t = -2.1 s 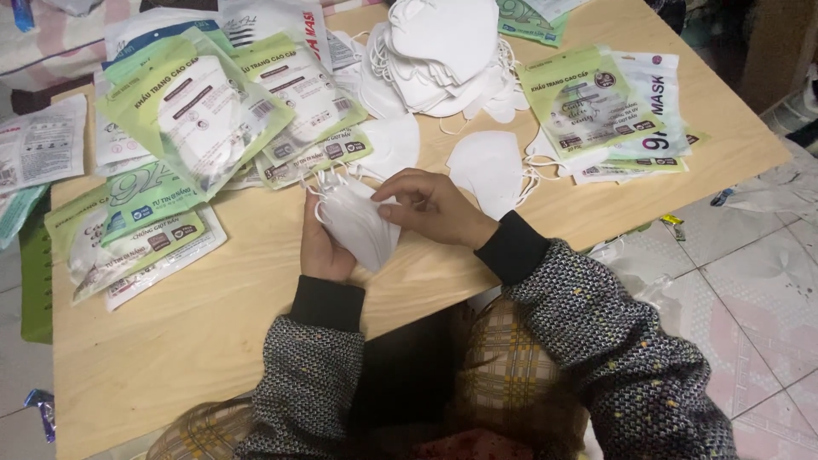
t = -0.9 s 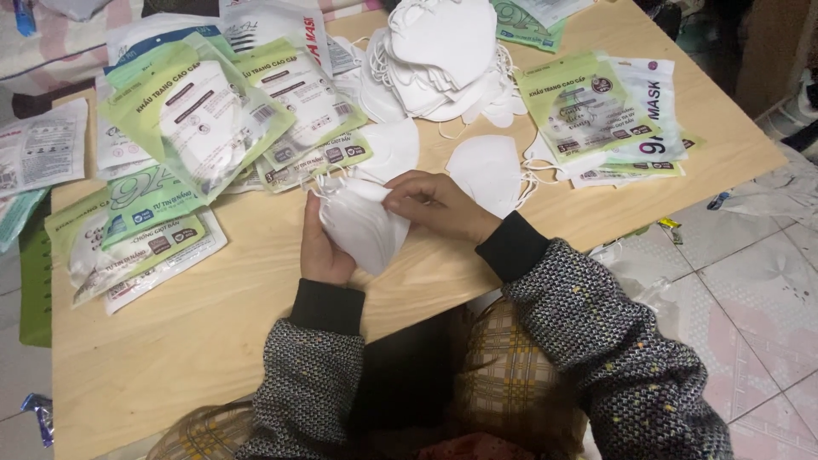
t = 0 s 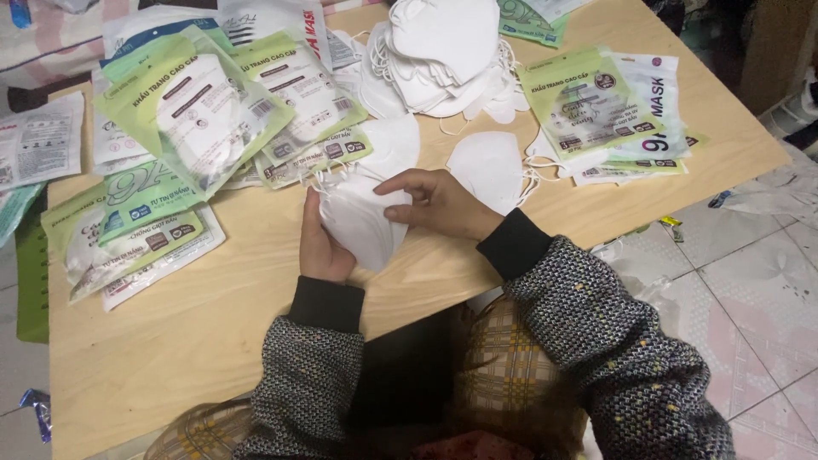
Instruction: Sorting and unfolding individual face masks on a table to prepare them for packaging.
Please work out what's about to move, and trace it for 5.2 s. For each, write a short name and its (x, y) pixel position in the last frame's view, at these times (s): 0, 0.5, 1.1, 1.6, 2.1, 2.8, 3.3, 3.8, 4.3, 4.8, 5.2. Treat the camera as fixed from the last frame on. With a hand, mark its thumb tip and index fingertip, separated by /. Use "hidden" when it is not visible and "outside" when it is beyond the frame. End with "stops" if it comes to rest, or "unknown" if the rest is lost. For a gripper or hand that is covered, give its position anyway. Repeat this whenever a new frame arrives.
stack of white folded masks: (362, 221) (363, 220) (364, 221) (365, 220) (362, 218) (390, 191) (385, 185) (311, 177) (279, 181) (266, 183) (287, 176)
green and clear mask pouch: (584, 101) (584, 101) (584, 101) (584, 101) (584, 101) (584, 101) (584, 101) (579, 101) (572, 96) (411, 197) (405, 212)
left hand: (309, 175)/(347, 171) (310, 174)/(346, 172) (312, 176)/(346, 172) (315, 179)/(345, 174) (309, 181)/(315, 179) (383, 215)/(367, 192) (395, 219)/(373, 210) (343, 196)/(308, 189) (311, 193)/(277, 202) (305, 187)/(268, 199) (323, 195)/(289, 189)
right hand: (393, 211)/(379, 188) (387, 209)/(376, 191) (390, 199)/(378, 186) (388, 206)/(377, 188) (397, 195)/(385, 172) (413, 207)/(411, 176) (413, 206)/(413, 168) (583, 157)/(584, 134) (587, 139)/(590, 126) (403, 190)/(394, 167) (396, 197)/(392, 166)

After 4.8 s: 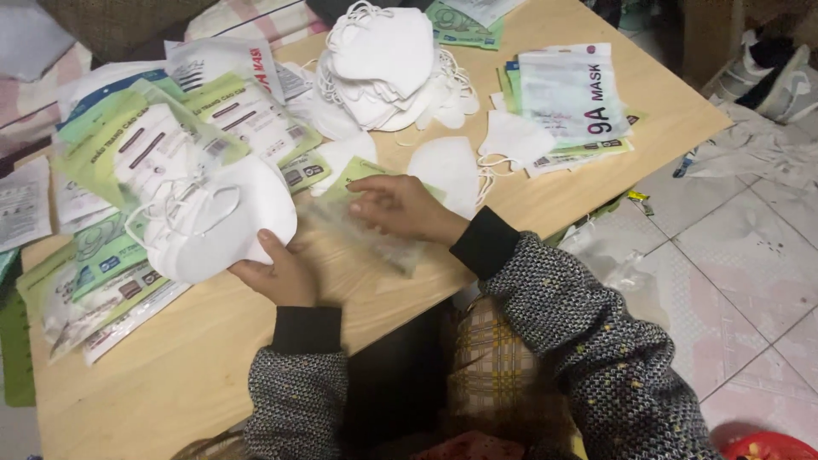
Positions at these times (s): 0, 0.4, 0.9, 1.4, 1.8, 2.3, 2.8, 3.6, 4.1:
stack of white folded masks: (220, 224) (236, 215) (385, 148) (420, 142) (405, 201) (405, 201) (362, 228) (370, 342) (332, 252)
green and clear mask pouch: (373, 215) (368, 230) (364, 230) (328, 267) (299, 295) (280, 287) (273, 299) (283, 282) (252, 289)
left hand: (258, 222)/(225, 238) (275, 228)/(242, 227) (407, 274)/(386, 233) (292, 314)/(295, 310) (362, 365)/(332, 305) (319, 304)/(316, 305) (336, 304)/(324, 279) (253, 298)/(262, 276) (272, 284)/(274, 271)
right hand: (356, 211)/(345, 190) (347, 219)/(344, 189) (404, 140)/(411, 129) (436, 128)/(442, 115) (416, 190)/(417, 171) (420, 193)/(415, 172) (382, 212)/(371, 189) (361, 323)/(317, 304) (355, 235)/(339, 209)

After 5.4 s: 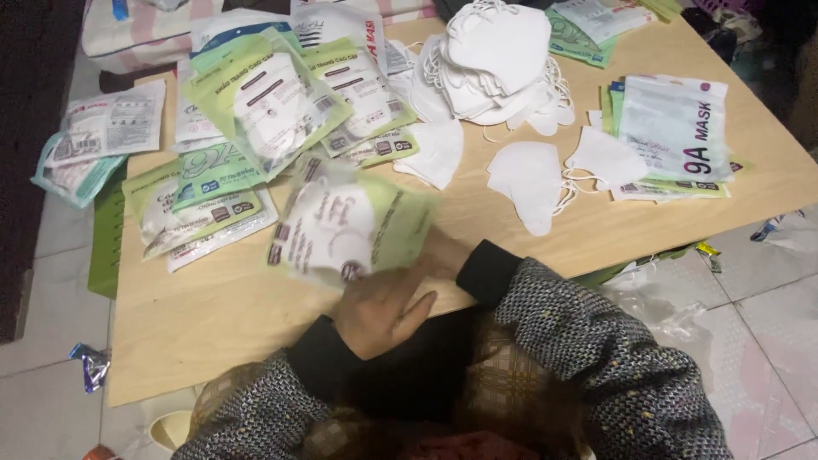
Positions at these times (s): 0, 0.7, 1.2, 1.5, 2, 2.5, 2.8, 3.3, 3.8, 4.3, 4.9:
stack of white folded masks: (336, 230) (307, 178) (267, 73) stops
green and clear mask pouch: (351, 227) (281, 144) (260, 77) stops
small pile of white masks: (432, 152) (432, 152) (432, 152) (432, 152) (427, 136) (452, 159) (478, 175) (507, 167) stops
white folded mask: hidden hidden hidden hidden hidden hidden hidden (451, 186) (423, 177) (422, 167) (429, 182)
white folded mask: hidden hidden hidden hidden hidden hidden hidden hidden (481, 186) (506, 131) (433, 175)
left hand: (437, 301)/(430, 268) (270, 168)/(259, 154) (283, 98)/(221, 79) (392, 130)/(388, 115) (385, 169)/(385, 159) (395, 170)/(395, 162) (407, 175)/(409, 166) (445, 168)/(447, 168) (401, 164)/(392, 142) (393, 152)/(395, 138) (405, 156)/(410, 146)
right hand: (408, 262)/(406, 248) (435, 160)/(425, 148) (406, 217)/(400, 200) (422, 193)/(415, 181) (426, 149)/(452, 150) (454, 171)/(460, 161) (494, 177)/(499, 160) (476, 168)/(474, 171) (499, 179)/(502, 168) (545, 128)/(545, 125) (497, 163)/(507, 150)

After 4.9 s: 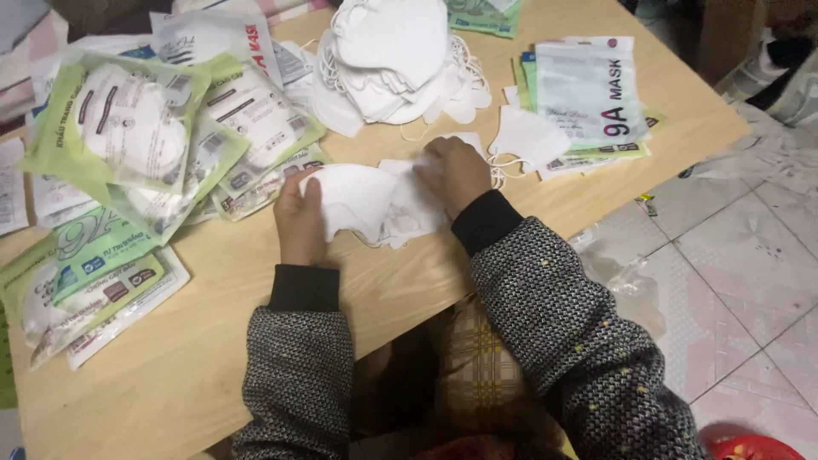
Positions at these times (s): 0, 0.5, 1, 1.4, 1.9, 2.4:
white folded mask: (350, 204) (342, 196) (361, 213) (342, 199) (346, 207) (325, 194)
white folded mask: (353, 197) (342, 192) (361, 209) (343, 196) (346, 205) (325, 192)
white folded mask: (409, 192) (424, 152) (365, 207) (343, 196) (346, 205) (325, 192)
white folded mask: (529, 138) (529, 138) (529, 138) (522, 132) (355, 197) (326, 185)
left hand: (316, 183)/(320, 171) (308, 184)/(308, 167) (350, 189)/(347, 181) (325, 192)/(306, 168) (317, 173)/(334, 175) (309, 184)/(250, 160)
right hand: (420, 167)/(428, 150) (457, 137)/(458, 134) (389, 179)/(391, 169) (523, 165)/(524, 156) (375, 215)/(369, 207) (420, 189)/(430, 164)

